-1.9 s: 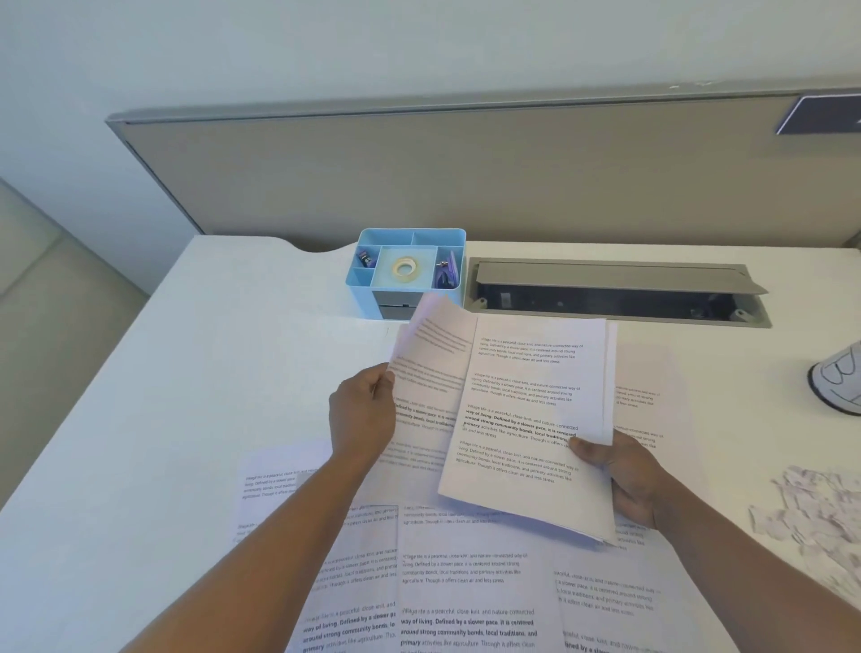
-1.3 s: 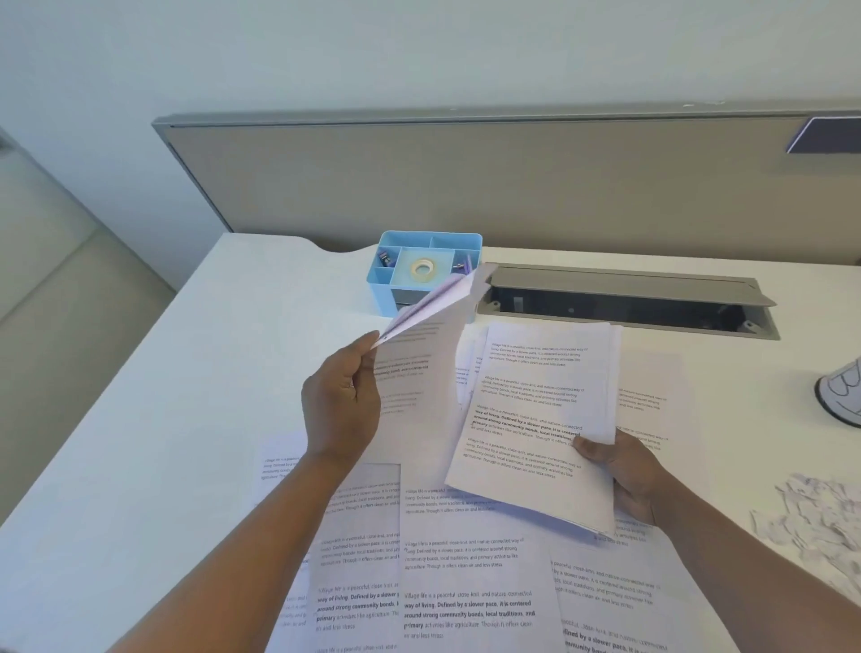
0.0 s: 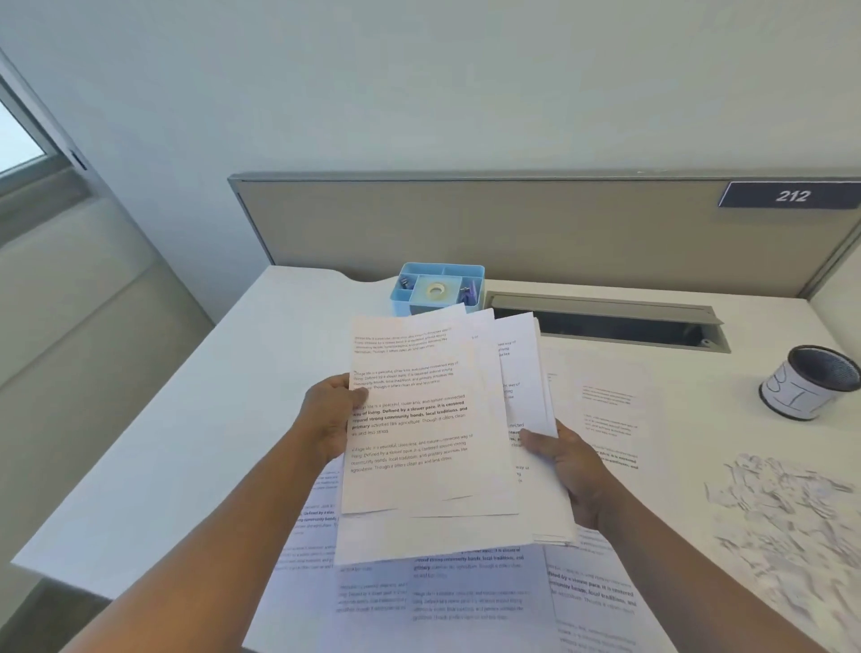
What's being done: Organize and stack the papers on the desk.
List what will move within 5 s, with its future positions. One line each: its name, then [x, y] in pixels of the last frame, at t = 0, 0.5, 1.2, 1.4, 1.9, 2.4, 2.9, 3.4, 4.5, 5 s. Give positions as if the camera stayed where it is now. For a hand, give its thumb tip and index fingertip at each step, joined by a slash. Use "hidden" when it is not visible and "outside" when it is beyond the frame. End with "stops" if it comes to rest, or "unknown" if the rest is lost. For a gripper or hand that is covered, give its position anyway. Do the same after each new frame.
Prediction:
stack of printed papers: [518, 428] [397, 455] [342, 448] [335, 444] [324, 381] [305, 407] [319, 408] [331, 411] [286, 368] [280, 393]
few loose printed sheets: [424, 428] [372, 451] [336, 438] [328, 434] hidden hidden hidden hidden hidden hidden
left hand: [365, 402]/[375, 386] [343, 439]/[352, 416] [310, 442]/[320, 414] [303, 437]/[301, 402] [279, 395]/[288, 379] [249, 369]/[269, 364] [270, 387]/[271, 380] [288, 416]/[297, 401] [254, 403]/[257, 383] [213, 433]/[215, 415]
right hand: [520, 437]/[510, 424] [433, 417]/[420, 418] [382, 408]/[367, 417] [366, 447]/[369, 422] [363, 429]/[351, 401] [344, 425]/[334, 401] [353, 438]/[347, 418] [348, 442]/[348, 419] [324, 420]/[328, 399] [333, 404]/[326, 382]

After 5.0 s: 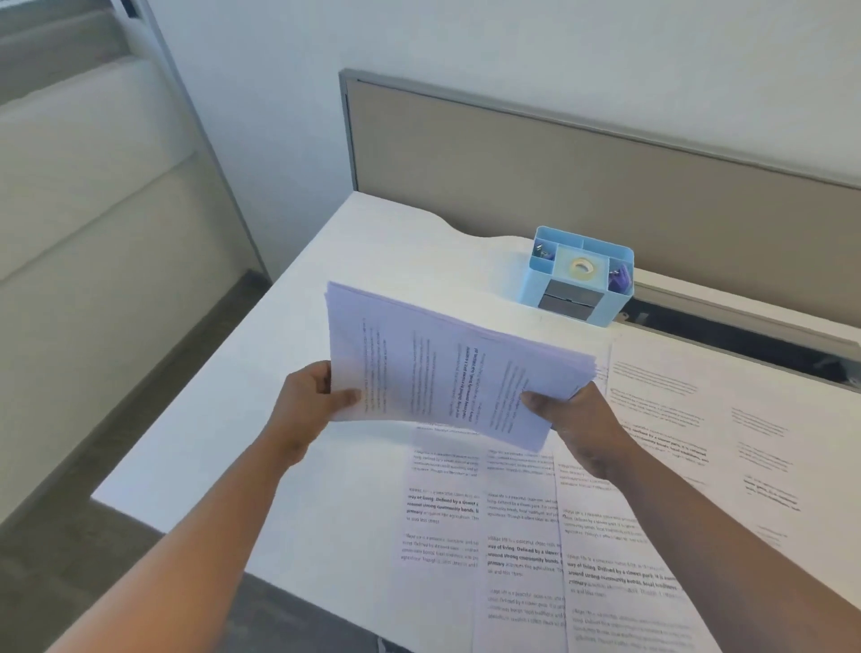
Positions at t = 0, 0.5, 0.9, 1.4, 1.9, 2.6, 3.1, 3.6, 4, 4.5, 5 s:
stack of printed papers: [448, 368] [376, 374] [359, 371] [357, 373] [351, 372] [353, 380] [391, 391] [588, 426] [722, 445] [732, 471] [721, 520]
left hand: [355, 396]/[357, 376] [284, 413]/[290, 396] [263, 421]/[263, 387] [270, 414]/[277, 386] [270, 415]/[276, 389] [283, 424]/[289, 401] [313, 396]/[320, 378] [473, 382]/[472, 383] [666, 477]/[666, 455] [662, 479]/[666, 460] [652, 501]/[655, 489]
right hand: [520, 394]/[519, 369] [449, 382]/[443, 361] [428, 378]/[422, 360] [430, 380]/[422, 367] [432, 379]/[419, 369] [424, 390]/[418, 372] [470, 411]/[462, 390] [642, 495]/[637, 466] [740, 526]/[739, 497] [854, 531]/[807, 504] [777, 536]/[753, 515]

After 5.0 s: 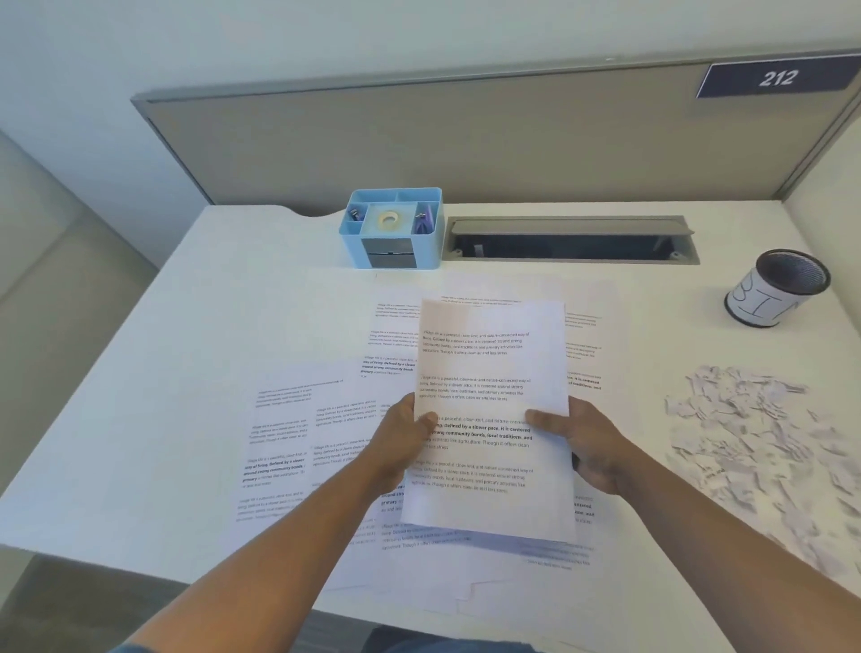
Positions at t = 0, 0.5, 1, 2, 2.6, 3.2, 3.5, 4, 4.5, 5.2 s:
stack of printed papers: [490, 415] [501, 411] [511, 406] [506, 411] [506, 413] [528, 405] [524, 403] [466, 411] [458, 359] [460, 374]
pair of printed sheets: [397, 491] [397, 491] [397, 491] [387, 474] [355, 418] [423, 394] [439, 415] [460, 414] hidden hidden
left hand: [432, 414]/[440, 403] [401, 417]/[388, 412] [399, 459]/[366, 428] [338, 467]/[328, 462] [318, 373]/[322, 369] [375, 379]/[374, 352] [393, 394]/[395, 375] [412, 391]/[411, 375] [396, 364]/[400, 344] [404, 390]/[411, 362]
right hand: [526, 415]/[519, 402] [534, 408]/[529, 398] [541, 406]/[536, 399] [537, 411]/[534, 402] [537, 414]/[534, 405] [517, 394]/[510, 387] [543, 358]/[518, 368] [505, 386]/[495, 378] [499, 368]/[494, 358] [493, 398]/[491, 374]

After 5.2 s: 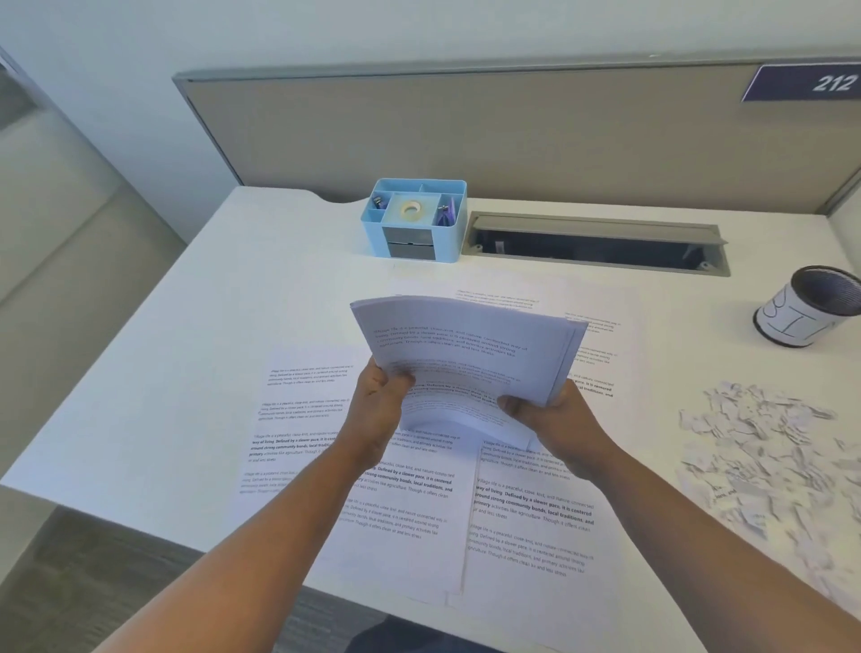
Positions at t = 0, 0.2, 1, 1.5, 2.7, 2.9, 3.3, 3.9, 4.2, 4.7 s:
stack of printed papers: [467, 368] [469, 366] [363, 316] [248, 312] [155, 342] [155, 341] [152, 340] [156, 349] stops
left hand: [409, 378]/[418, 351] [420, 382]/[423, 351] [336, 356]/[337, 336] [228, 353]/[225, 333] [93, 383]/[85, 367] [93, 387]/[78, 366] [90, 388]/[84, 361] [86, 397]/[100, 377] [100, 403]/[105, 381] [95, 378]/[94, 364]
right hand: [498, 394]/[498, 370] [499, 397]/[500, 369] [451, 396]/[444, 371] [303, 357]/[302, 337] [233, 337]/[211, 335] [233, 341]/[211, 335] [216, 343]/[199, 331] [219, 355]/[203, 339] [214, 358]/[211, 340] [216, 350]/[214, 339]

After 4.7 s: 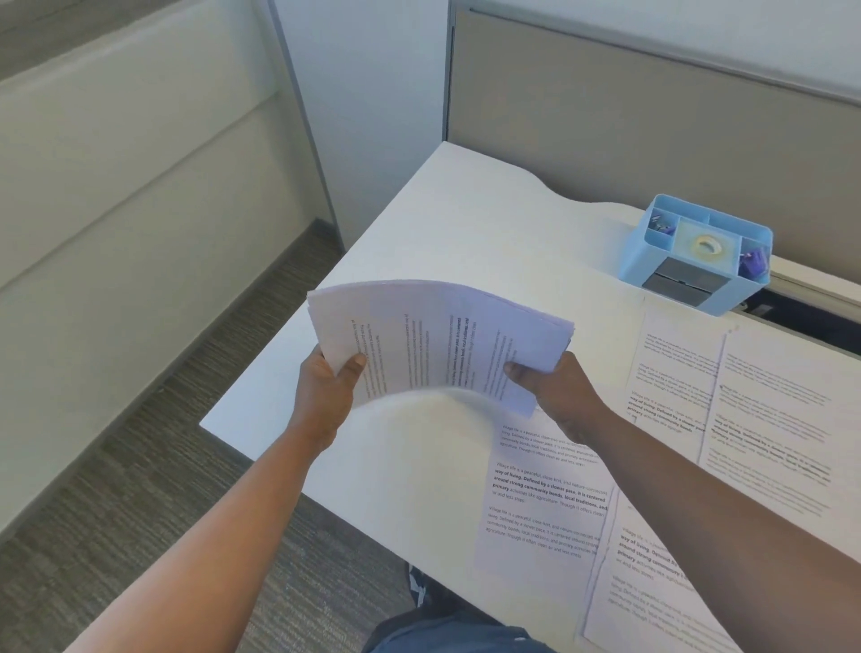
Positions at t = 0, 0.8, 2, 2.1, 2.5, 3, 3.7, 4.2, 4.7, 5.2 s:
stack of printed papers: [440, 343] [701, 442] [790, 546] [769, 544] [771, 524] [767, 528] [785, 529] [792, 539] [852, 573] [794, 562]
small bunch of printed sheets: [666, 565] [666, 565] [666, 565] [666, 565] [666, 565] [641, 570] [683, 484] [718, 461] [690, 514] [735, 538]
left hand: [361, 354]/[362, 337] [587, 389]/[551, 378] [716, 519]/[716, 495] [704, 518]/[701, 495] [644, 516]/[606, 477] [653, 538]/[622, 508] [674, 454]/[677, 454] [691, 416]/[694, 410] [659, 503]/[670, 478] [719, 518]/[713, 493]
right hand: [509, 365]/[509, 351] [775, 507]/[768, 481] outside/[821, 543] [835, 570]/[803, 543] [827, 549]/[807, 528] [820, 557]/[797, 535] [832, 558]/[816, 538] [830, 564]/[805, 540] outside/[826, 539] outside/[837, 537]

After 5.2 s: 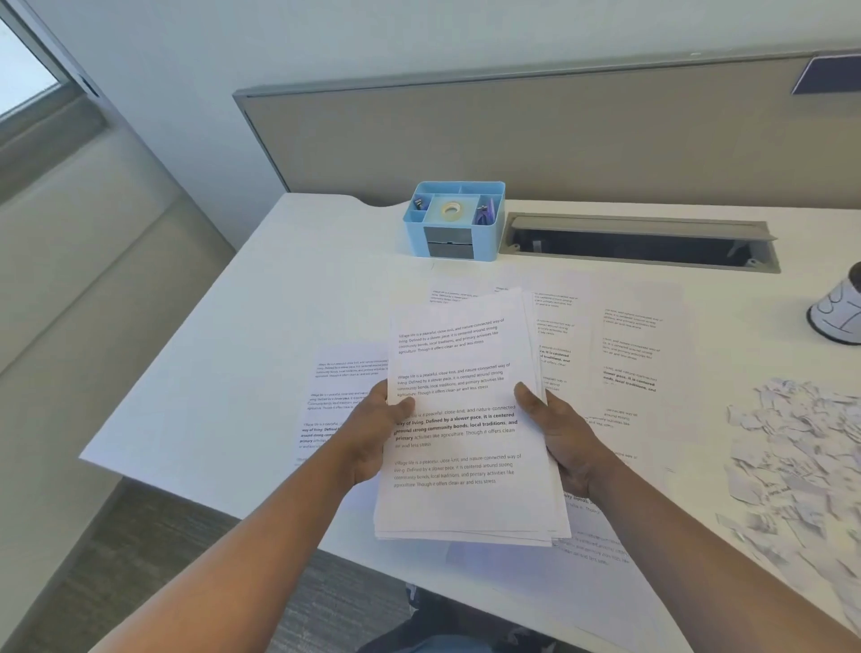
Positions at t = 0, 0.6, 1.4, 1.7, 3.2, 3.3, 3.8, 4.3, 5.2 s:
stack of printed papers: [467, 417] [473, 359] [480, 369] [455, 377] [194, 335] [197, 337] [199, 343] [193, 340] [203, 345]
left hand: [412, 402]/[417, 387] [412, 365]/[410, 341] [429, 381]/[433, 358] [398, 380]/[407, 368] [143, 396]/[138, 381] [145, 400]/[139, 388] [142, 396]/[141, 380] [142, 394]/[148, 376] [152, 399]/[152, 378]
right hand: [514, 393]/[495, 390] [516, 373]/[510, 356] [507, 402]/[504, 372] [487, 401]/[483, 374] [258, 326]/[247, 320] [257, 327]/[245, 320] [263, 340]/[262, 343] [245, 342]/[234, 338] [259, 351]/[248, 333]

